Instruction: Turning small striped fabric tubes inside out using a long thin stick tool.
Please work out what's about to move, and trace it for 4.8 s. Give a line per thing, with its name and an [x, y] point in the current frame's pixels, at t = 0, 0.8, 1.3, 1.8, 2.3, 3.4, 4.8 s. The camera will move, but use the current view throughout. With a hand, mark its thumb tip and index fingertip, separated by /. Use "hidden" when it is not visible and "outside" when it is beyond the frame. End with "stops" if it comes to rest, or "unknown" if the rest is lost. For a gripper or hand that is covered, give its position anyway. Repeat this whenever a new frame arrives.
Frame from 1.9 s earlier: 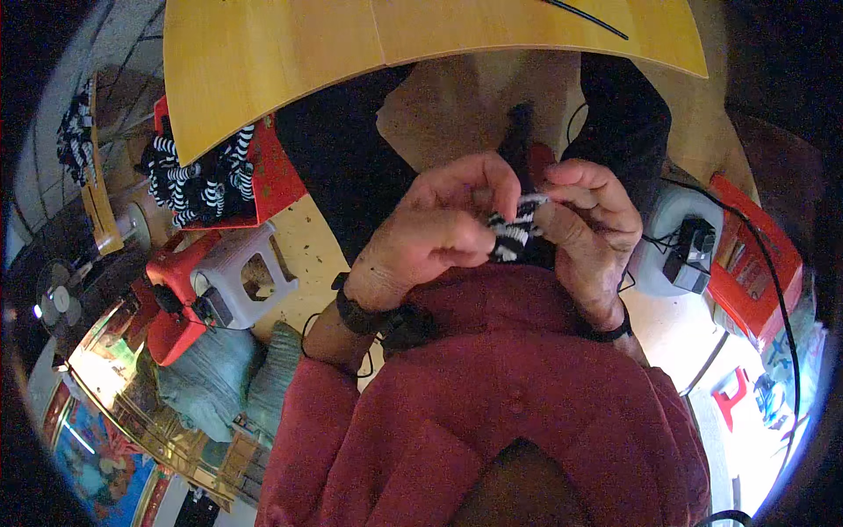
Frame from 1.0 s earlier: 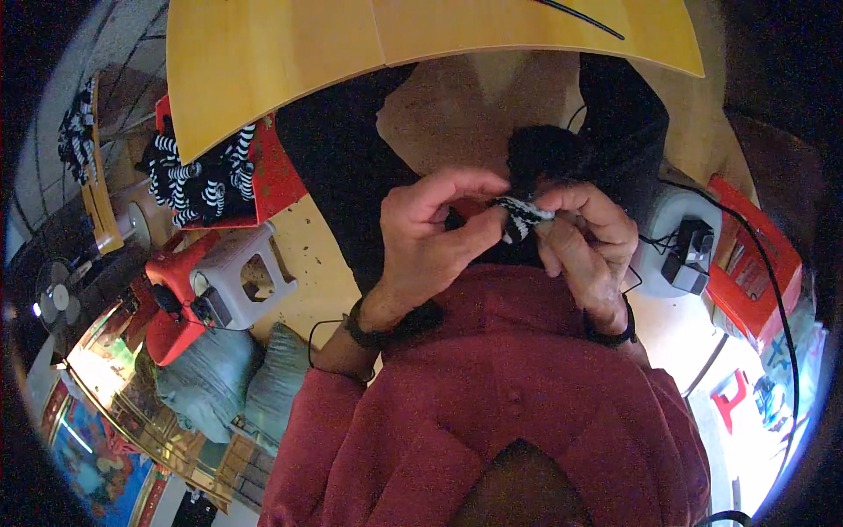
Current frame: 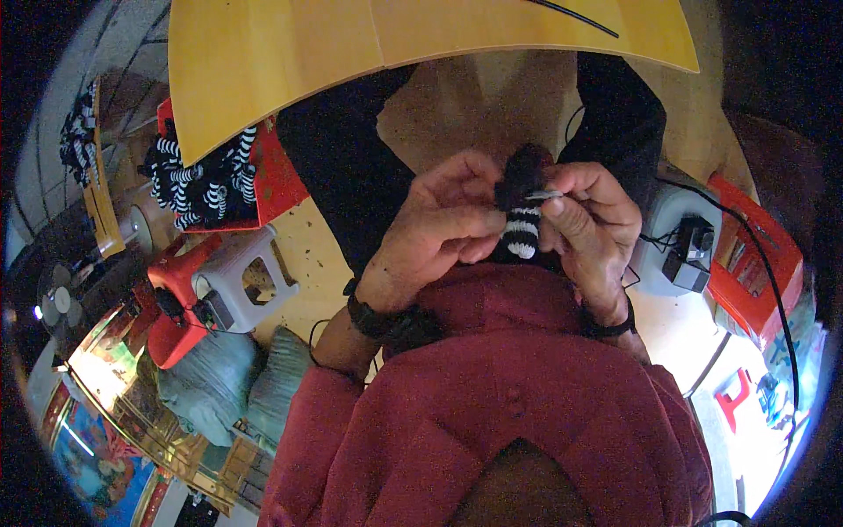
black and white striped fabric tube: [523, 229] [524, 234] [498, 216] [535, 245] [544, 224] [514, 201] [415, 118]
left hand: [495, 220]/[496, 180] [502, 235]/[499, 190] [491, 181]/[473, 142] [513, 238]/[524, 191] [511, 194]/[505, 155] [488, 175]/[483, 129] [386, 106]/[422, 74]
right hand: [549, 199]/[551, 185] [537, 194]/[539, 181] [525, 212]/[528, 200] [541, 187]/[543, 178] [550, 174]/[544, 169] [563, 173]/[557, 171] [573, 68]/[579, 48]

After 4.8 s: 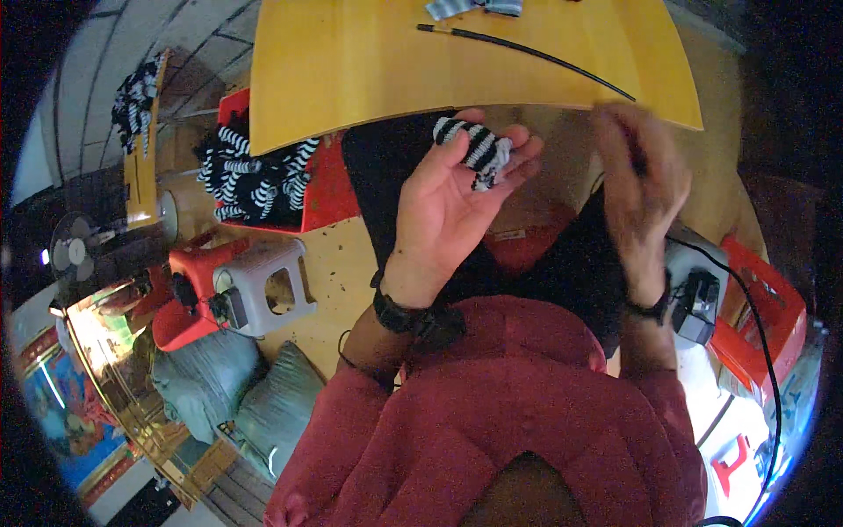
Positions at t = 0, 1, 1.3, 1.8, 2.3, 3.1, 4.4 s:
black and white striped fabric tube: [477, 149] [427, 125] [448, 140] [427, 193] [436, 251] [437, 341] [357, 345]
long thin black stick: [533, 53] [547, 192] [551, 197] [522, 235] [546, 292] [543, 291] [539, 305]
left hand: [457, 135]/[486, 116] [386, 100]/[427, 89] [405, 111]/[444, 93] [384, 91]/[434, 125] [531, 237]/[520, 229] [303, 209]/[436, 252] [420, 393]/[460, 335]
right hand: [596, 123]/[601, 107] [612, 243]/[609, 225] [608, 244]/[605, 230] [570, 285]/[568, 266] [559, 310]/[557, 292] [556, 311]/[553, 298] [551, 315]/[546, 304]

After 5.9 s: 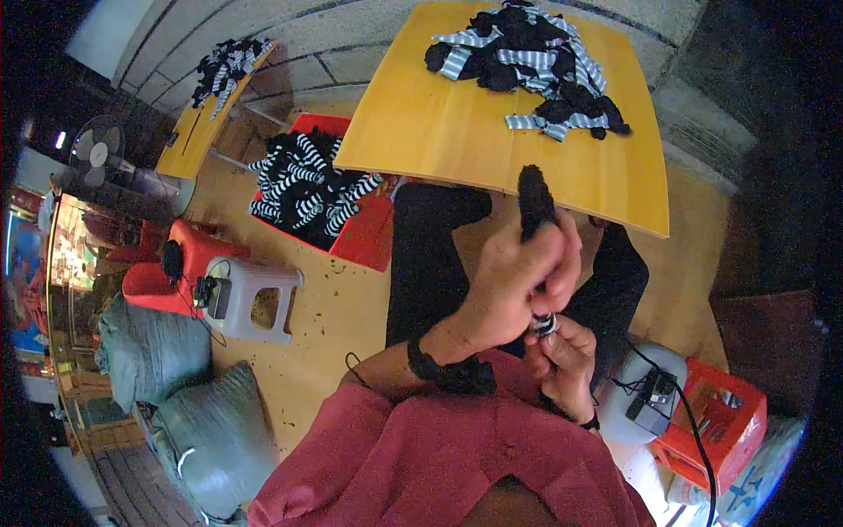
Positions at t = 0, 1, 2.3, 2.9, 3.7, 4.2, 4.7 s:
black and white striped fabric tube: [537, 227] [560, 244] [511, 229] [507, 220] [529, 218] [520, 234] [573, 239]
long thin black stick: [545, 337] hidden [543, 324] [545, 317] [548, 332] [554, 335] [560, 338]
left hand: [543, 219]/[564, 247] [583, 261]/[585, 264] [474, 184]/[496, 165] [484, 201]/[503, 161] [547, 268]/[568, 232] [484, 174]/[532, 182] [531, 209]/[544, 203]
right hand: [547, 333]/[534, 341] [558, 332]/[543, 335] [546, 335]/[536, 338] [549, 339]/[542, 338] [556, 338]/[540, 345] [550, 331]/[543, 334] [567, 339]/[552, 344]

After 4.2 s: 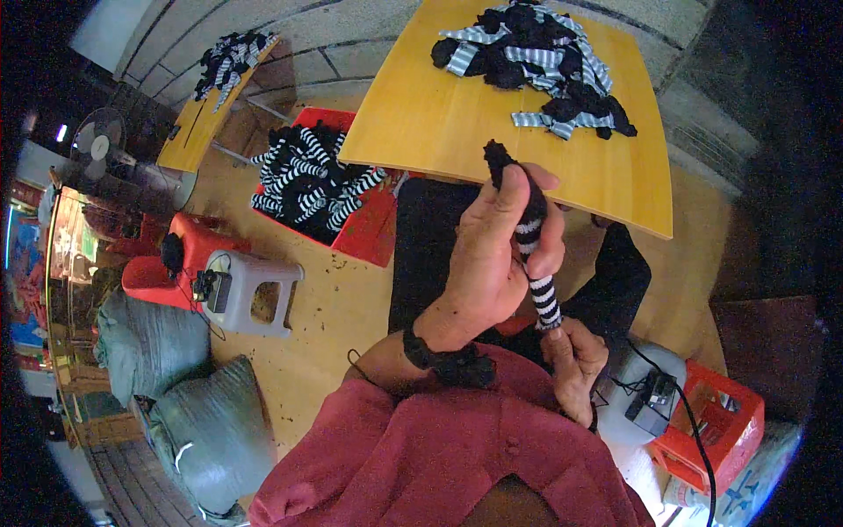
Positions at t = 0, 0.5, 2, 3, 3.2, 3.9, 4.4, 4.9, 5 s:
black and white striped fabric tube: [529, 231] [581, 237] [548, 268] [572, 239] [552, 241] [599, 232] [563, 244] [555, 244] [556, 242]
long thin black stick: [558, 333] [564, 336] hidden [563, 340] [560, 341] [580, 340] [580, 336] stops
left hand: [495, 169]/[542, 179] [540, 206]/[552, 200] [549, 205]/[565, 206] [507, 172]/[533, 183] [518, 159]/[539, 182] [547, 173]/[542, 219] [540, 209]/[533, 193] [524, 211]/[546, 170] [537, 233]/[550, 174]
right hand: [554, 329]/[546, 331] [571, 337]/[556, 342] [561, 340]/[546, 354] [574, 347]/[554, 356] [569, 344]/[553, 357] [591, 341]/[572, 356] [581, 346]/[575, 342] [579, 345]/[582, 337] [578, 344]/[582, 336]

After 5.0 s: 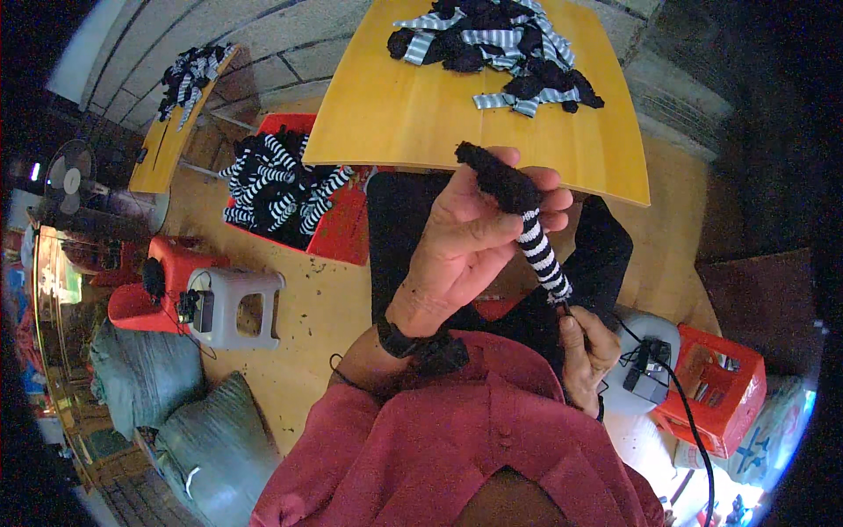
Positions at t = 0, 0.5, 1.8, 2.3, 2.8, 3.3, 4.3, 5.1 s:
black and white striped fabric tube: [527, 220] [553, 246] [526, 231] [563, 237] [555, 236] [531, 208] [523, 211] [505, 203]
long thin black stick: [566, 310] hidden hidden hidden hidden [553, 317] [544, 317] [544, 310]
left hand: [506, 213]/[514, 151] [554, 262]/[563, 200] [491, 153]/[502, 151] [534, 199]/[535, 185] [542, 231]/[528, 180] [493, 194]/[479, 158] [493, 191]/[511, 176] [463, 162]/[468, 142]
right hand: [565, 322]/[569, 313] [565, 318]/[557, 317] [566, 324]/[562, 318] [574, 329]/[556, 334] [572, 325]/[554, 335] [562, 327]/[544, 337] [553, 326]/[536, 332] [545, 321]/[536, 321]

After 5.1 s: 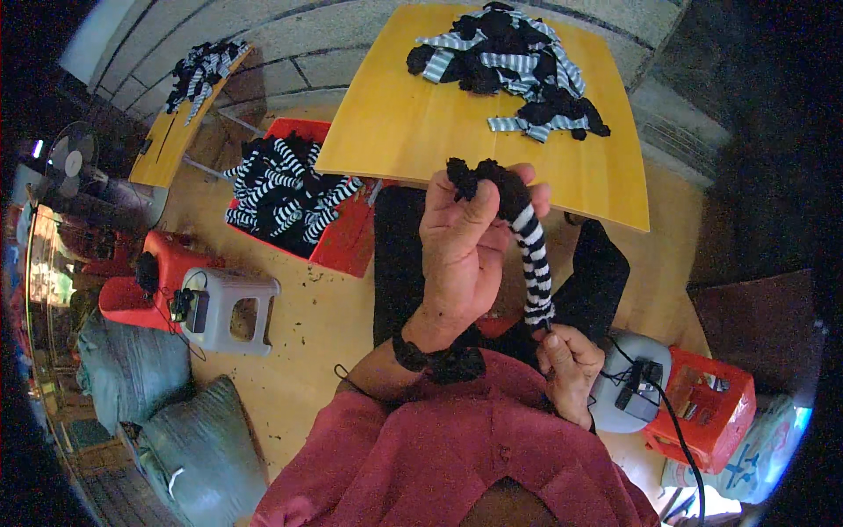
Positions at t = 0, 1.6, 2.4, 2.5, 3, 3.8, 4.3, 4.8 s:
black and white striped fabric tube: [526, 227] [525, 226] [499, 214] [482, 208] [504, 248] [541, 272] [528, 253] [525, 235]
long thin black stick: [548, 328] [541, 320] [559, 313] [565, 295] [628, 173] [612, 176] [563, 165] [547, 151]
left hand: [490, 185]/[493, 166] [507, 210]/[489, 190] [442, 169]/[466, 156] [424, 162]/[454, 148] [508, 200]/[523, 196] [547, 246]/[540, 228] [524, 214]/[523, 211] [521, 207]/[517, 201]
right hand: [548, 339]/[539, 339] [547, 329]/[537, 328] [563, 336]/[566, 328] [574, 329]/[575, 324] [576, 259]/[577, 245] [567, 248]/[565, 252] [571, 200]/[567, 201] [571, 171]/[576, 170]

